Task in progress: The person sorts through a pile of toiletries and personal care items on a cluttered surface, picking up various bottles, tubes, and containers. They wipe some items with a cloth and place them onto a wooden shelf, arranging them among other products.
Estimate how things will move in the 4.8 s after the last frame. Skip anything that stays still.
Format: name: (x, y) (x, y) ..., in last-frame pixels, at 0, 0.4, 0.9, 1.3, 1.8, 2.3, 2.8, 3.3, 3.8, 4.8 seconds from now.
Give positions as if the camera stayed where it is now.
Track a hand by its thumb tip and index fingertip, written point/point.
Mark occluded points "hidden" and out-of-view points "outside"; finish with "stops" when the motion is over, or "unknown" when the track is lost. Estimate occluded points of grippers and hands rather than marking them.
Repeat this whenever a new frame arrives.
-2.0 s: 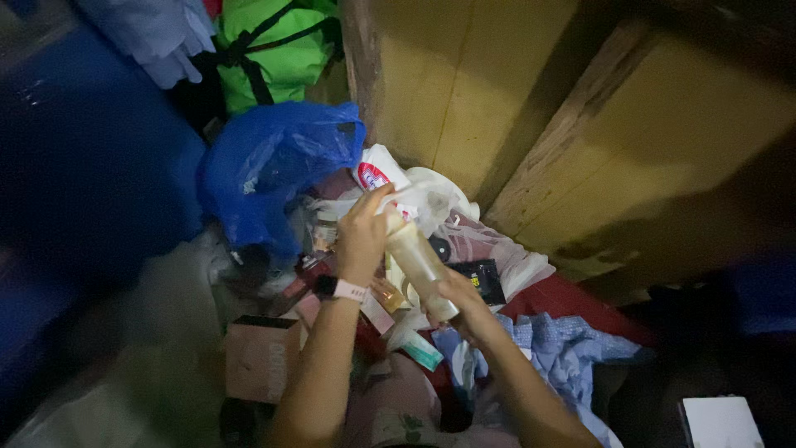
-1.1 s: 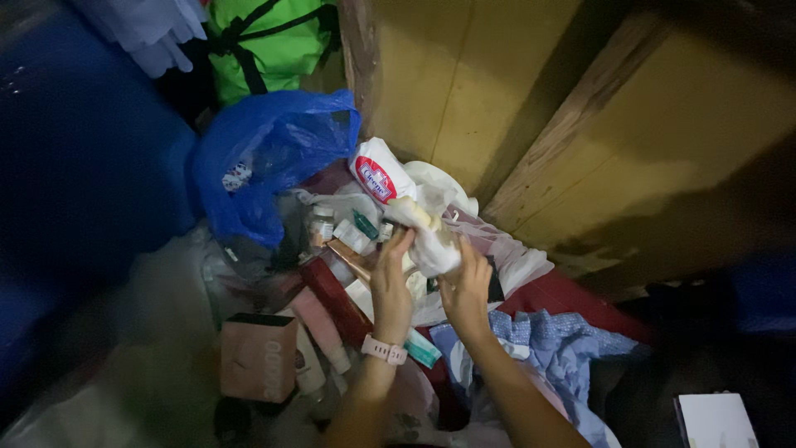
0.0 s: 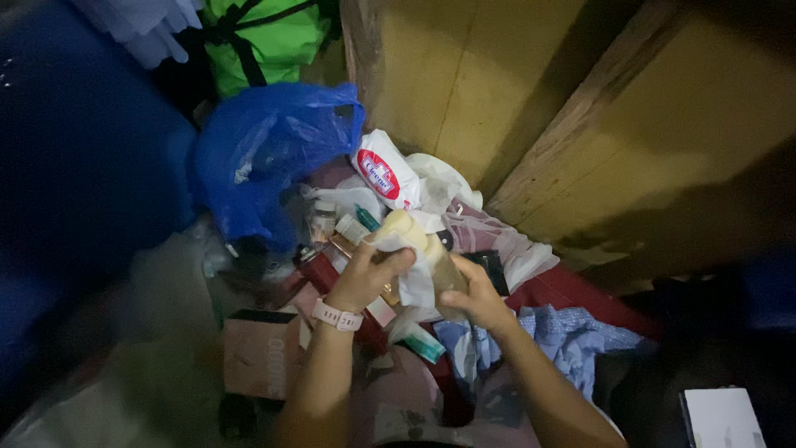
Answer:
cream pump bottle: (432, 261) (409, 246) (390, 247) (390, 248) (412, 237) (406, 227) (398, 198) (430, 97) outside outside
white wipe cloth: (408, 264) (371, 241) (362, 232) (357, 225) (365, 227) (338, 204) (325, 211) stops
left hand: (409, 254)/(411, 230) (362, 220)/(373, 214) (348, 206)/(369, 216) (346, 207)/(378, 206) (363, 212)/(361, 209) (321, 208)/(320, 187) (400, 199)/(389, 181) (442, 126)/(409, 86) outside outside
right hand: (442, 298)/(430, 263) (421, 282)/(433, 250) (396, 287)/(408, 256) (400, 294)/(412, 258) (449, 260)/(402, 263) (434, 245)/(395, 250) (422, 234)/(397, 241) (441, 121)/(458, 86) outside outside

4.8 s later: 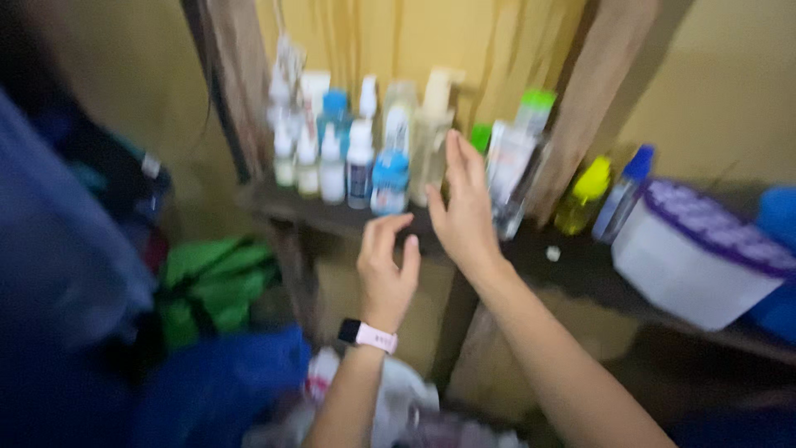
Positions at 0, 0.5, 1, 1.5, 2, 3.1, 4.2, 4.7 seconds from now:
white wipe cloth: (304, 436) (304, 436) (304, 436) (304, 436) (304, 436) (304, 436) (304, 436) (351, 434)
blue plastic bag: (224, 388) (224, 388) (224, 388) (224, 388) (231, 413) (247, 405) stops
left hand: (411, 239)/(407, 217) (327, 445)/(327, 432) outside outside outside outside (322, 442)/(311, 420) (338, 436)/(344, 422)
right hand: (429, 187)/(453, 128) (416, 413)/(404, 400) outside outside outside outside outside outside

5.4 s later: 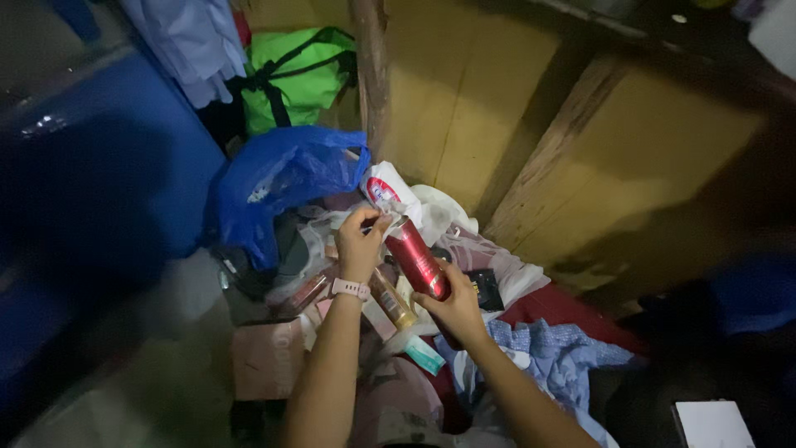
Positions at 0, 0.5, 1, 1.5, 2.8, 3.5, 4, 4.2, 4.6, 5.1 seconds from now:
white wipe cloth: (383, 224) (383, 220) (407, 237) (412, 231) (350, 258) hidden hidden hidden hidden hidden
red aerosol can: (417, 259) (411, 280) (424, 321) (443, 278) (460, 270) (686, 201) outside outside outside outside
left hand: (389, 219)/(382, 215) (390, 225)/(383, 215) (350, 210)/(378, 239) (393, 216)/(390, 204) (355, 255)/(348, 248) (624, 186)/(608, 147) outside outside outside outside
right hand: (415, 298)/(433, 261) (417, 305)/(437, 262) (428, 317)/(419, 293) (430, 298)/(448, 257) (436, 303)/(460, 268) (578, 230)/(616, 180) outside outside outside outside

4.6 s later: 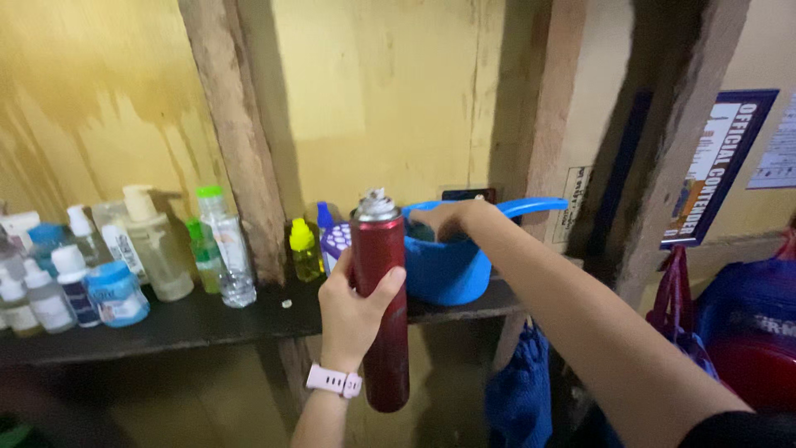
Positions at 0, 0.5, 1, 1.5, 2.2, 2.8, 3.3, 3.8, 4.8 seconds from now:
red aerosol can: (382, 305) (380, 314) (385, 317) (395, 323) (414, 314) (339, 308) (349, 251) (339, 249) (314, 298)
yellow-green sponge: (423, 231) (424, 216) (425, 197) (439, 175) (414, 169) (377, 189) (406, 201) (395, 184) (364, 200)
left hand: (398, 271)/(382, 250) (393, 279)/(379, 258) (400, 282)/(386, 262) (418, 270)/(390, 260) (441, 246)/(407, 238) (405, 266)/(378, 229) (387, 243)/(347, 200) (371, 250)/(332, 210) (363, 284)/(353, 233)
right hand: (435, 244)/(411, 233) (427, 227)/(419, 220) (412, 205)/(432, 206) (439, 148)/(438, 150) (414, 178)/(413, 159) (382, 200)/(374, 182) (408, 183)/(394, 180) (410, 178)/(398, 160) (369, 192)/(363, 178)

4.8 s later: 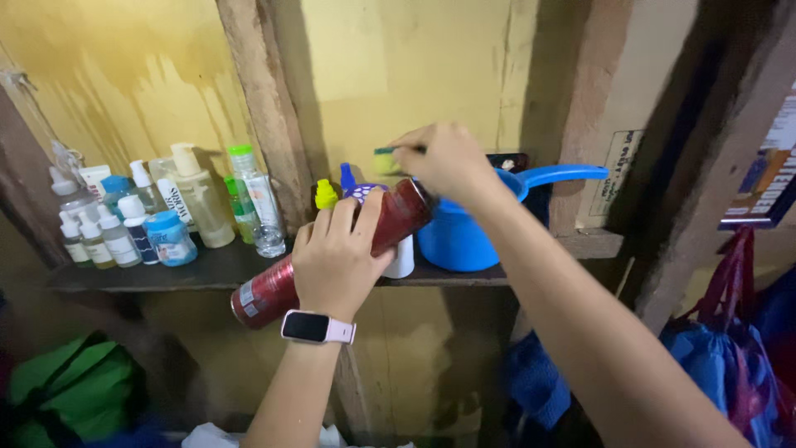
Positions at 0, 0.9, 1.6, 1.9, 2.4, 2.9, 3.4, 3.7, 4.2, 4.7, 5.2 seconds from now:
red aerosol can: (333, 253) (395, 255) (399, 273) (374, 309) outside outside outside outside outside outside outside
yellow-green sponge: (392, 159) (433, 136) (442, 172) hidden hidden hidden hidden hidden hidden hidden hidden
left hand: (384, 244)/(374, 192) (418, 196)/(403, 184) (401, 230)/(408, 208) (374, 279)/(380, 254) (260, 430)/(255, 413) outside outside outside (250, 437)/(213, 435) outside/(214, 413) (179, 440)/(207, 431)
right hand: (397, 151)/(393, 136) (441, 148)/(443, 107) (450, 176)/(444, 153) (449, 177)/(444, 166) (254, 390)/(240, 382) outside outside/(267, 447) (280, 435)/(275, 440) outside/(258, 429) outside outside

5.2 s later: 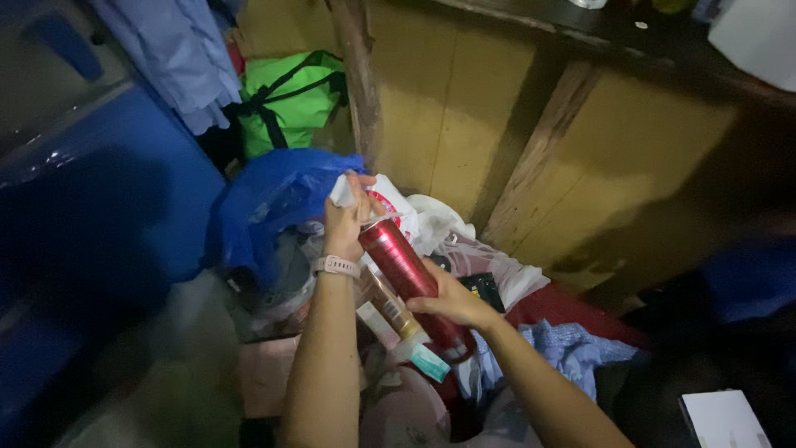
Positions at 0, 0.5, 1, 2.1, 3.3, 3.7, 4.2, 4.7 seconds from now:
white wipe cloth: (346, 193) (338, 188) (337, 219) (394, 205) (381, 218) (385, 223) (382, 212) (384, 231)
red aerosol can: (415, 289) (424, 300) (441, 281) (428, 275) (428, 266) (432, 265) (437, 285) (426, 260)
left hand: (351, 181)/(369, 185) (327, 174)/(354, 172) (289, 198)/(342, 172) (392, 212)/(409, 205) (373, 212)/(386, 194) (374, 219)/(377, 207) (370, 201)/(372, 197) (378, 216)/(389, 204)
right hand: (406, 307)/(400, 266) (444, 289)/(404, 300) (444, 292)/(429, 256) (418, 303)/(432, 257) (426, 298)/(441, 254) (435, 300)/(446, 250) (426, 305)/(433, 260) (419, 297)/(439, 253)

